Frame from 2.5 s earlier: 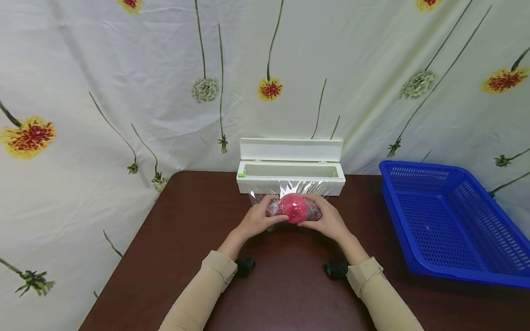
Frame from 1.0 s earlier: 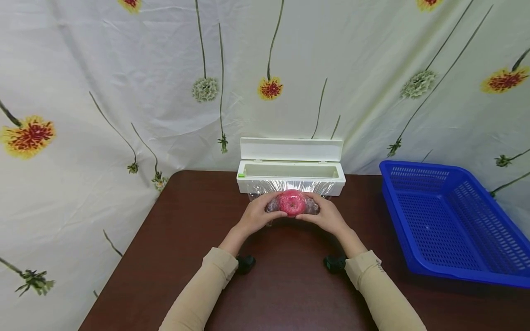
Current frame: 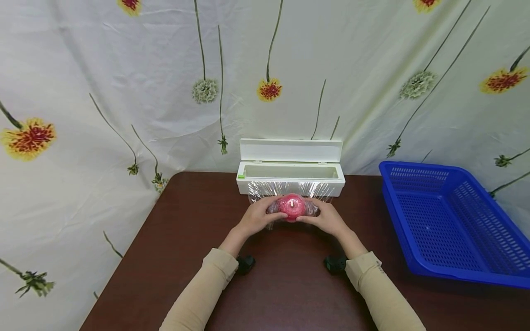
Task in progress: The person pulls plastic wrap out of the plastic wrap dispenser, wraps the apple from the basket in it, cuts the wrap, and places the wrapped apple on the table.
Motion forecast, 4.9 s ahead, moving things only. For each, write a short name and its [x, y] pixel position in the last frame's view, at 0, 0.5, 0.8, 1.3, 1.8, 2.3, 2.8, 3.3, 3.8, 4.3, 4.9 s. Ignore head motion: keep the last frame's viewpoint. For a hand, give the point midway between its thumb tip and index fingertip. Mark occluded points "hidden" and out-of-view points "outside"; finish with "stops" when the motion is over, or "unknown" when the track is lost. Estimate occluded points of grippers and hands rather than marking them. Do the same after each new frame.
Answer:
clear plastic wrap sheet: [291, 193] [291, 195] [291, 196] [292, 196] [291, 197] [291, 197] [290, 197] [290, 196] [286, 199] [268, 206] [268, 206]
right hand: [289, 209] [289, 210] [289, 210] [288, 210] [288, 210] [288, 210] [287, 208] [287, 205] [290, 197] [282, 191] [264, 181]

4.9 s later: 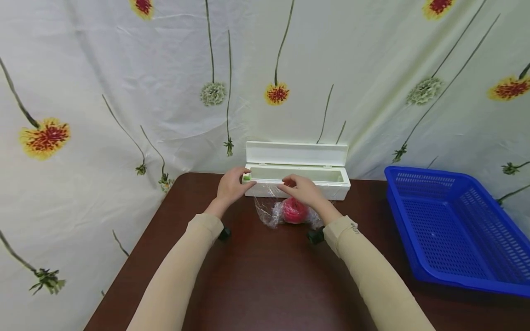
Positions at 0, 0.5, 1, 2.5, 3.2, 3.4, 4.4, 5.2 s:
right hand: [270, 183] [260, 181] [255, 179] [242, 180] [240, 178] [239, 178] [241, 178] [245, 179]

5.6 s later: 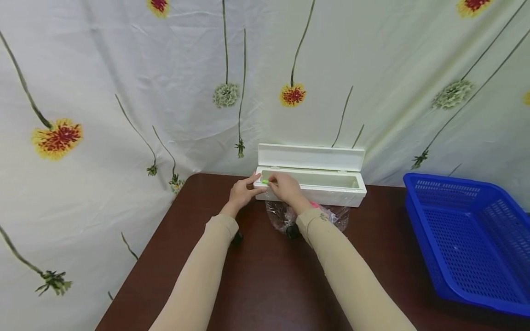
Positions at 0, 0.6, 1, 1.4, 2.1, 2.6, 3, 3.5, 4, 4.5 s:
green sliding cutter tab: [265, 182] [267, 182] [269, 182] [270, 182] [272, 183] [273, 182] [274, 182] stops
right hand: [258, 183] [260, 183] [261, 183] [263, 183] [264, 183] [265, 184] [266, 184] stops

